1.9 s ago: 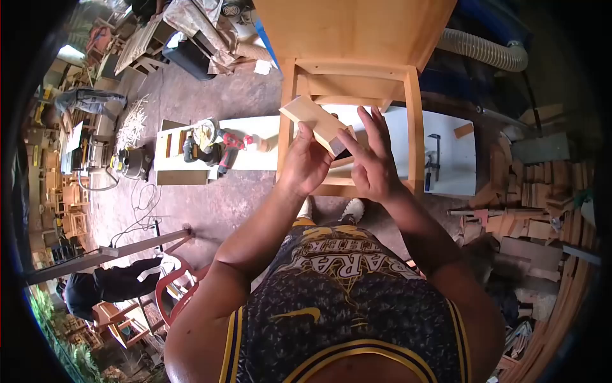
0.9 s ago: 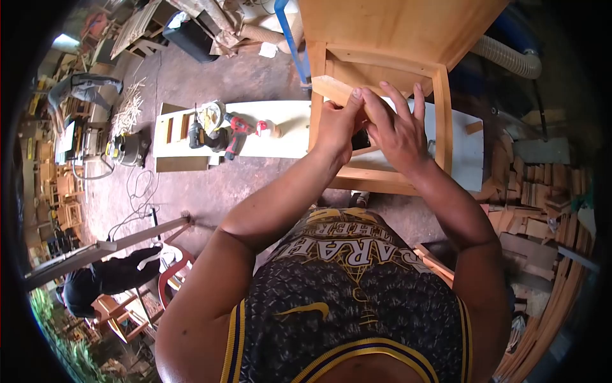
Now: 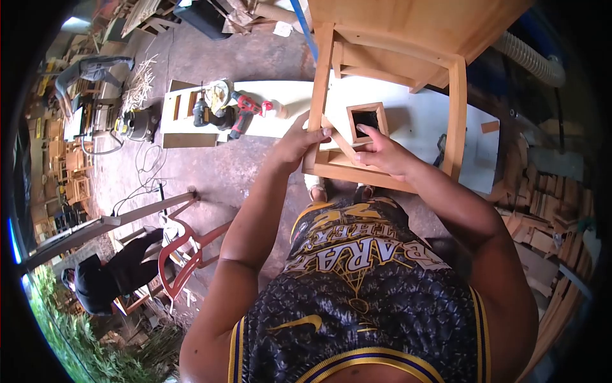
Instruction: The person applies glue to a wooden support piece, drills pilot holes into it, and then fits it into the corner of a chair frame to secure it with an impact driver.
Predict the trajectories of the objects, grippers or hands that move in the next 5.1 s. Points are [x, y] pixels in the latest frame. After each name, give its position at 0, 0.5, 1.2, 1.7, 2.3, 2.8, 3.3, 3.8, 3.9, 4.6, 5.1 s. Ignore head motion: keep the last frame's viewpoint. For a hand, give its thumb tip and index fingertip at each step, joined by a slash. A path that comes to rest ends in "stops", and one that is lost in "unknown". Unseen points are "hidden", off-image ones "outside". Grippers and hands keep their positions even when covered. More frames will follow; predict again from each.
wooden support piece with angled ends: [341, 143] [343, 143] [244, 139] [201, 159] [201, 145] [203, 113] [203, 107] [200, 109] [196, 107] [178, 110] [177, 116]
glue bottle with red cap: [274, 108] [274, 108] [274, 108] [274, 108] [274, 108] [279, 112] [297, 95] [326, 97] stops
left hand: [333, 131]/[331, 115] [334, 131]/[334, 115] [252, 149]/[262, 131] [200, 164]/[208, 161] [198, 147]/[208, 151] [200, 114]/[212, 117] [198, 109]/[213, 113] [196, 111]/[206, 116] [194, 110]/[204, 113] [178, 113]/[182, 110] [178, 118]/[183, 113]
right hand: [355, 156]/[358, 130] [357, 158]/[359, 130] [268, 165]/[273, 108] [278, 137]/[294, 127] [295, 90]/[307, 76] [297, 133]/[302, 108] [292, 101]/[318, 96] [287, 116]/[299, 118] [247, 120]/[261, 120] [203, 115]/[205, 110] [215, 95]/[223, 76]

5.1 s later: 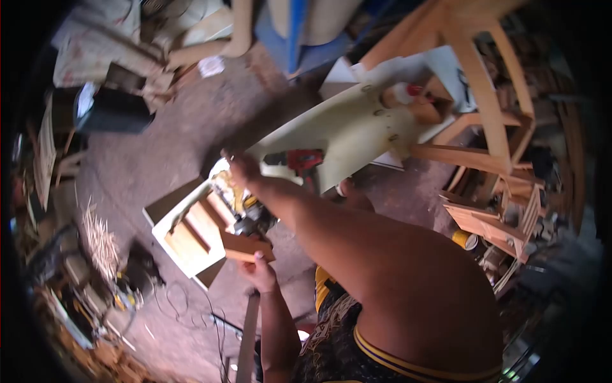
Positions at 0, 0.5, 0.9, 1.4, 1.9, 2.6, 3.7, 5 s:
wooden support piece with angled ends: [247, 248] [245, 245] [274, 237] [323, 226] [361, 216] [281, 177] [282, 134] [281, 134]
glue-stained white tub: [229, 184] [332, 171] [461, 182] [481, 93] hidden hidden hidden hidden
red cordless drill: [303, 162] [303, 162] [303, 162] [303, 162] [303, 162] [305, 146] [301, 146] [290, 142]
left hand: [257, 250]/[247, 238] [253, 244]/[246, 235] [288, 237]/[269, 230] [407, 210]/[391, 214] [365, 217]/[361, 211] [279, 182]/[287, 179] [288, 145]/[283, 149] [289, 149]/[286, 148]
right hand: [235, 180]/[226, 150] [346, 171]/[347, 149] [468, 185]/[471, 180] [457, 91]/[458, 90] [411, 195]/[409, 193] [305, 163]/[309, 155] [315, 149]/[304, 131] [308, 141]/[308, 135]

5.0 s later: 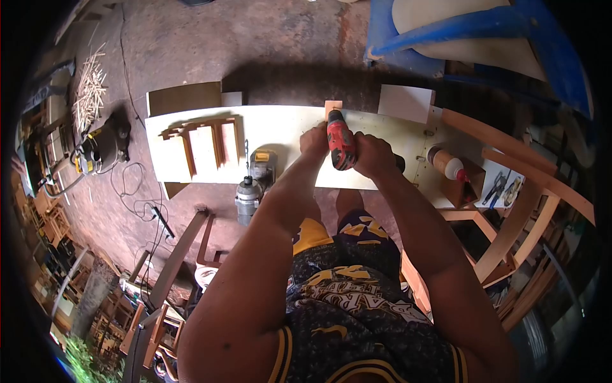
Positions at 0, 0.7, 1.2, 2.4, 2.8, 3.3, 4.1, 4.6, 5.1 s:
wooden support piece with angled ends: [332, 115] [329, 109] [330, 107] [316, 35] [332, 121] [331, 116] stops
red cordless drill: [341, 144] [339, 133] [338, 138] [417, 186] [399, 186] [359, 166] [343, 155] stops
left hand: [330, 134]/[326, 129] [328, 135]/[324, 130] [324, 133]/[323, 126] [323, 32]/[315, 33] [343, 127]/[321, 119] [326, 126]/[317, 128] stops
right hand: [355, 151]/[360, 146] [355, 139]/[358, 136] [355, 150]/[356, 143] [395, 192]/[401, 181] [382, 188]/[389, 172] [359, 159]/[362, 153] [356, 158]/[357, 152] [352, 160]/[355, 151] [356, 158]/[358, 151]

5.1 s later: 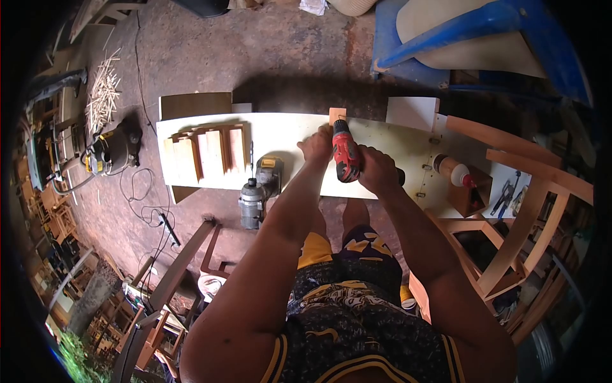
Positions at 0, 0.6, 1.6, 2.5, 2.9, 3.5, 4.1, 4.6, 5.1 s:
wooden support piece with angled ends: [336, 120] [335, 120] [335, 118] [337, 127] [340, 122] [317, 117] [298, 270] [446, 331] [509, 279]
red cordless drill: [346, 154] [346, 152] [345, 151] [367, 164] [381, 171] [381, 175] [386, 179] stops
left hand: [330, 133]/[326, 133] [332, 133]/[330, 131] [334, 136]/[331, 130] [334, 134]/[327, 130] [350, 136]/[330, 130] [321, 143]/[322, 133] [281, 272]/[280, 255] [417, 339]/[437, 318] [492, 302]/[485, 271]
right hand: [361, 163]/[362, 156] [360, 161]/[362, 154] [358, 157]/[362, 150] [366, 177]/[372, 161] [393, 181]/[397, 164] [384, 189]/[391, 173] [308, 287]/[311, 272] [434, 345]/[445, 327] [509, 288]/[505, 272]

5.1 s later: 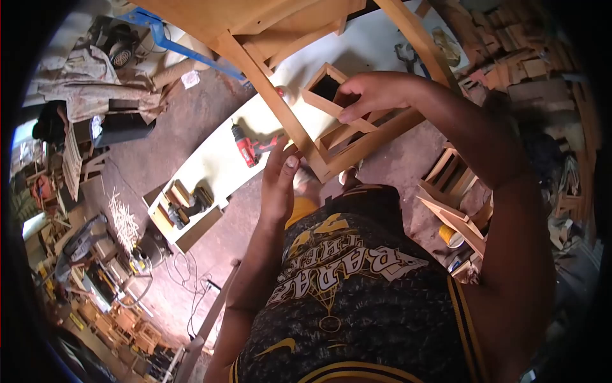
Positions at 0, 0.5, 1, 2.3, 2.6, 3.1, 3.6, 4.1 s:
wooden support piece with angled ends: [344, 113] [332, 126] stops
left hand: [291, 158]/[289, 139] [314, 124]/[304, 114] [316, 120]/[301, 111] [314, 123]/[303, 114] [314, 125]/[299, 117] [316, 125]/[299, 113] stops
right hand: [341, 121]/[339, 113] [343, 134]/[344, 129] [345, 138]/[341, 132] [364, 143]/[361, 135] [364, 143]/[359, 137] [365, 143]/[361, 137] [363, 143]/[362, 138] [344, 139]/[335, 135]

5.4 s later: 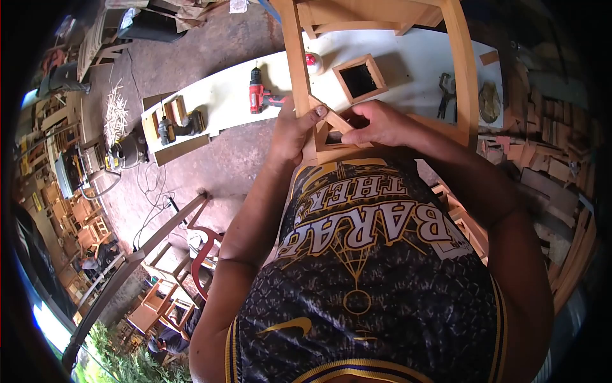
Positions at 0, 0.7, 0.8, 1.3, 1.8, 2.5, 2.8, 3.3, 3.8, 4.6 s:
wooden support piece with angled ends: [338, 122] [336, 122] [336, 122] [340, 123] [344, 124] [338, 121] [339, 123] [323, 111] [319, 112] hidden
left hand: [325, 108]/[321, 94] [324, 109]/[320, 98] [324, 109]/[320, 97] [321, 107]/[316, 96] [331, 108]/[313, 89] [329, 105]/[314, 91] [329, 104]/[318, 88] [343, 160]/[354, 130] [346, 157]/[356, 138] [347, 137]/[354, 125]
right hand: [344, 141]/[341, 127] [355, 153]/[358, 143] [353, 153]/[356, 144] [329, 133]/[334, 128] [332, 131]/[333, 129] [332, 148]/[333, 109] [343, 162]/[350, 122] [346, 158]/[350, 120] [346, 164]/[357, 103] [183, 135]/[170, 131]

